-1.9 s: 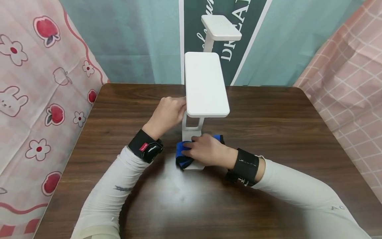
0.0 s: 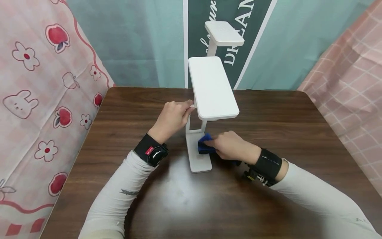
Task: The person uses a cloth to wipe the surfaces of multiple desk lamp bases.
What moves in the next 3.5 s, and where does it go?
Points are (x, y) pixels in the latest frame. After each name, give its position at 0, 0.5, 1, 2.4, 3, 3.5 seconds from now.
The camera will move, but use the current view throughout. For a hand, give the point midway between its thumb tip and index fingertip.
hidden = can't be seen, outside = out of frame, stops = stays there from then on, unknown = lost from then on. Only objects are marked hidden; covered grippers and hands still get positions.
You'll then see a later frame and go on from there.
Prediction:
white desk lamp: (206, 118) (206, 118) (204, 118) (206, 116) (199, 99) hidden
blue cloth with black trim: (207, 145) (216, 162) (181, 142) (277, 125) (276, 124) hidden
left hand: (197, 106) (197, 106) (197, 105) (196, 107) (193, 96) unknown
right hand: (215, 148) (221, 163) (188, 144) (284, 126) (286, 127) unknown

